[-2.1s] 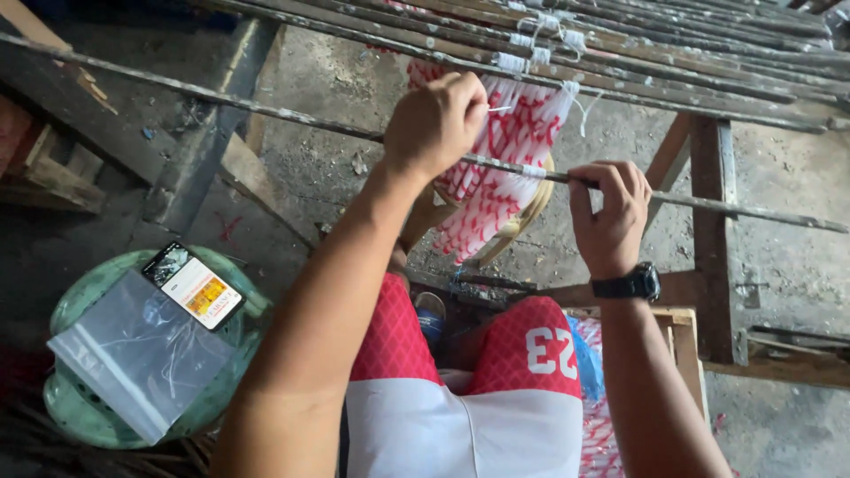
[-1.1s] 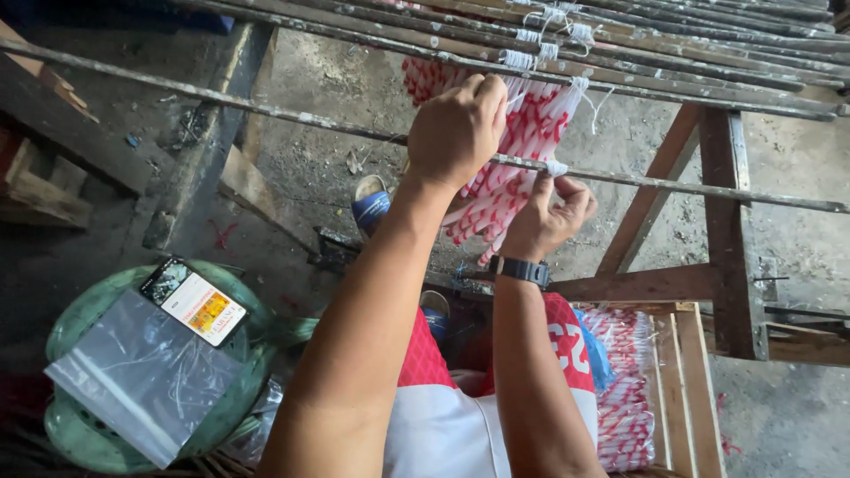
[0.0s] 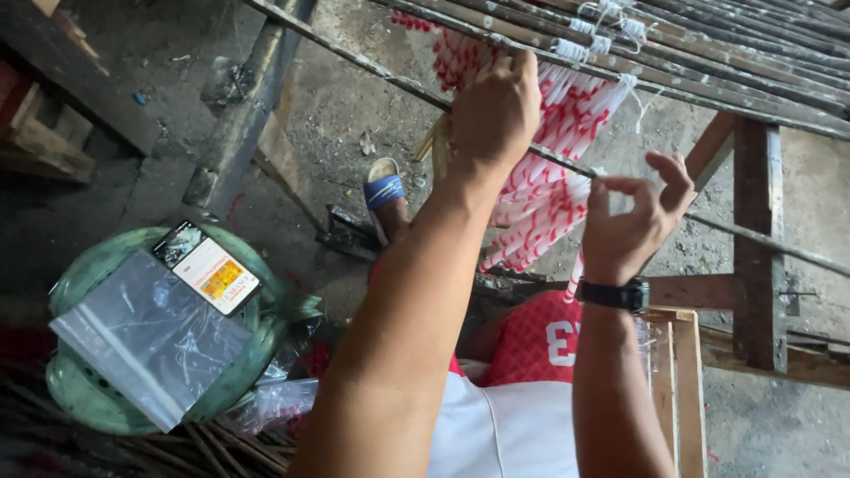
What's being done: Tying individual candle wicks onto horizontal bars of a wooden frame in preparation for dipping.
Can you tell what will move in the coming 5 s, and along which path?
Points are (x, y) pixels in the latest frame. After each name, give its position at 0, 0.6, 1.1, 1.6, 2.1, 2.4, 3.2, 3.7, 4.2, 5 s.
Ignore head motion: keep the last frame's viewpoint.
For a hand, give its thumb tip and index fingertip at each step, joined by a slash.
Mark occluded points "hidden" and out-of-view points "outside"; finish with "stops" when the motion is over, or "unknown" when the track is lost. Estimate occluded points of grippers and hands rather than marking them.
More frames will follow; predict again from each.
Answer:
wooden rod with red-and-white candles: (545, 154) (558, 146) (563, 153) (561, 157) (557, 155) (560, 155) (568, 160) (573, 162) (551, 147) (581, 157)
short white string: hidden (578, 111) (596, 118) (593, 120) (586, 117) (582, 131) (594, 157) (596, 160) (612, 162) (592, 156)
left hand: (529, 65)/(525, 73) (557, 95)/(552, 104) (578, 106)/(569, 110) (575, 108)/(568, 111) (582, 110)/(572, 109) (575, 121)/(570, 126) (580, 127)/(578, 142) (585, 131)/(581, 147) (610, 138)/(595, 152) (545, 150)/(543, 148)
right hand: (602, 180)/(608, 189) (617, 161)/(613, 169) (610, 168)/(622, 169) (606, 160)/(602, 167) (597, 166)/(620, 153) (597, 158)/(630, 179) (611, 157)/(616, 179) (613, 156)/(617, 179) (629, 156)/(624, 165) (634, 163)/(647, 160)

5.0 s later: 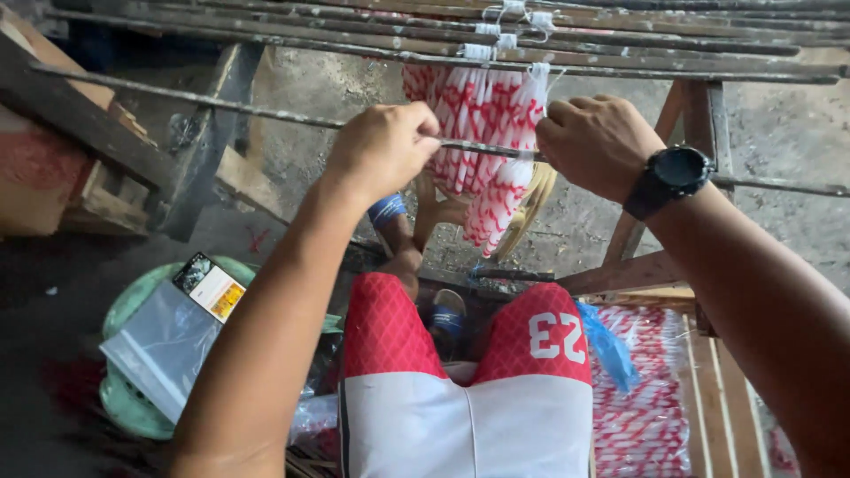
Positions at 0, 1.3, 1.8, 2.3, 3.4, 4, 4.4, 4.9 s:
wooden rod with red-and-white candles: (485, 149) (506, 151) stops
short white string: (491, 146) (531, 110) (557, 101) (566, 98) (545, 171) (551, 166) stops
left hand: (432, 147)/(434, 146) (552, 60)/(550, 67) (571, 98)/(569, 101) (590, 93)/(590, 102) (573, 176)/(565, 176) (556, 151)/(557, 158) (558, 152)/(553, 150) (561, 149)/(559, 160)
right hand: (546, 146)/(557, 141) (567, 113)/(565, 118) (585, 93)/(587, 96) (587, 88)/(592, 90) (557, 161)/(541, 184) (562, 169)/(561, 168) (567, 164)/(566, 171) (570, 151)/(570, 154)

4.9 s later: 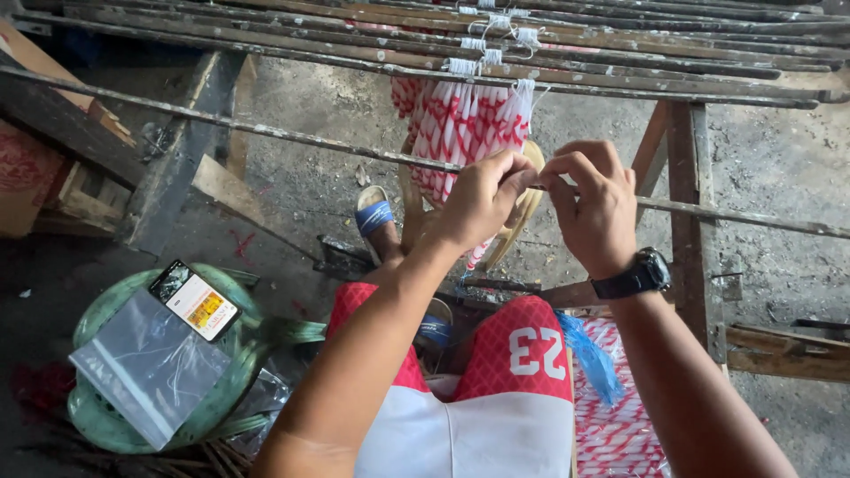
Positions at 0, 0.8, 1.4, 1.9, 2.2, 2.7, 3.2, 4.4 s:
wooden rod with red-and-white candles: (465, 170) (465, 170) (465, 170) (465, 170) (474, 159) (471, 101) (476, 85) (472, 82)
short white string: (537, 183) (537, 171) (548, 170) (538, 143) (533, 128) (524, 105) stops
left hand: (537, 170)/(536, 180) (533, 164)/(539, 170) (536, 183)/(547, 161) (460, 169)/(466, 157) (432, 162)/(430, 152) (436, 93)/(416, 92) (439, 57)/(404, 48) outside
right hand: (547, 171)/(546, 174) (544, 171)/(551, 173) (567, 166)/(567, 168) (585, 162)/(580, 140) (591, 130)/(580, 111) (626, 54)/(619, 42) (591, 58)/(616, 22) outside

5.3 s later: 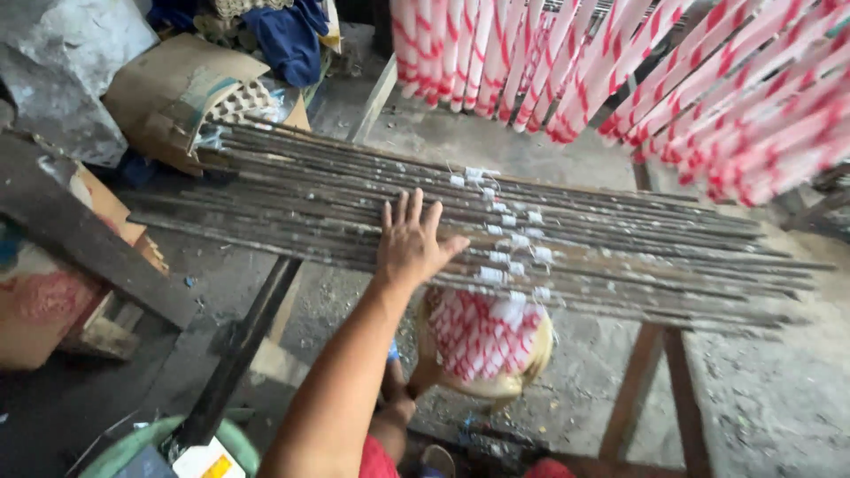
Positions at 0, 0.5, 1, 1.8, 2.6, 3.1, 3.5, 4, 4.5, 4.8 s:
wooden rod with red-and-white candles: hidden hidden (380, 350) (477, 367) (485, 367) (456, 391) (450, 409) (469, 425) (522, 447) (514, 428)
bundle of wooden rods with striped candles: hidden hidden (392, 249) (478, 297) (482, 287) (480, 278) stops
left hand: (463, 245)/(437, 204) outside/(401, 459) outside outside outside (336, 429)/(306, 407) (301, 366)/(300, 350) (390, 399)/(384, 389) (442, 411)/(439, 388) (427, 397)/(420, 386)

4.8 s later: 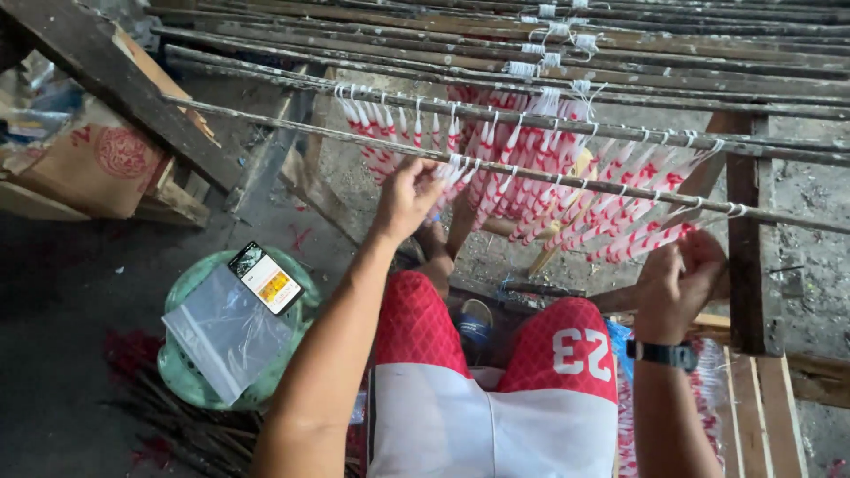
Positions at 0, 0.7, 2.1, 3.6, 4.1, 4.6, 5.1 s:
wooden rod with red-and-white candles: (525, 173) (535, 175) (512, 157) hidden hidden (498, 152) (498, 152)
short white string: hidden hidden hidden hidden (235, 321) (130, 295) (459, 286)
left hand: (446, 182)/(440, 174) (446, 168)/(448, 171) (494, 166)/(484, 152) (256, 331)/(249, 331) (235, 315)/(230, 316) (166, 311)/(165, 312) (456, 332)/(454, 328)
right hand: (672, 255)/(691, 234) (688, 244)/(747, 226) (567, 171)/(570, 162) unknown

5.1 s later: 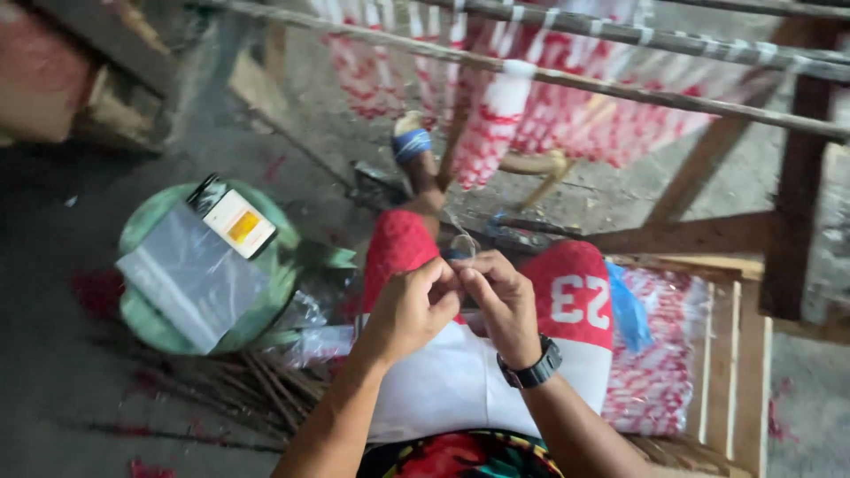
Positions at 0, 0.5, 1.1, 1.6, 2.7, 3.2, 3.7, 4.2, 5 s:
wooden rod with red-and-white candles: (515, 69) (515, 69) (515, 69) (548, 76) (538, 86) (538, 78) (555, 81) (549, 80) (568, 85)
short white string: (461, 239) (498, 257) (529, 154) (503, 16) outside outside outside outside outside
left hand: (456, 292)/(453, 288) (474, 280)/(475, 231) (471, 164)/(481, 182) (484, 18)/(482, 15) outside outside outside outside/(444, 11) outside/(437, 3)
right hand: (464, 273)/(453, 267) (521, 248)/(510, 245) (580, 149)/(573, 129) (579, 81)/(583, 66) (533, 81)/(535, 98) (525, 88)/(522, 96) (551, 83)/(557, 88) (562, 84)/(565, 82) (582, 75)/(580, 79)

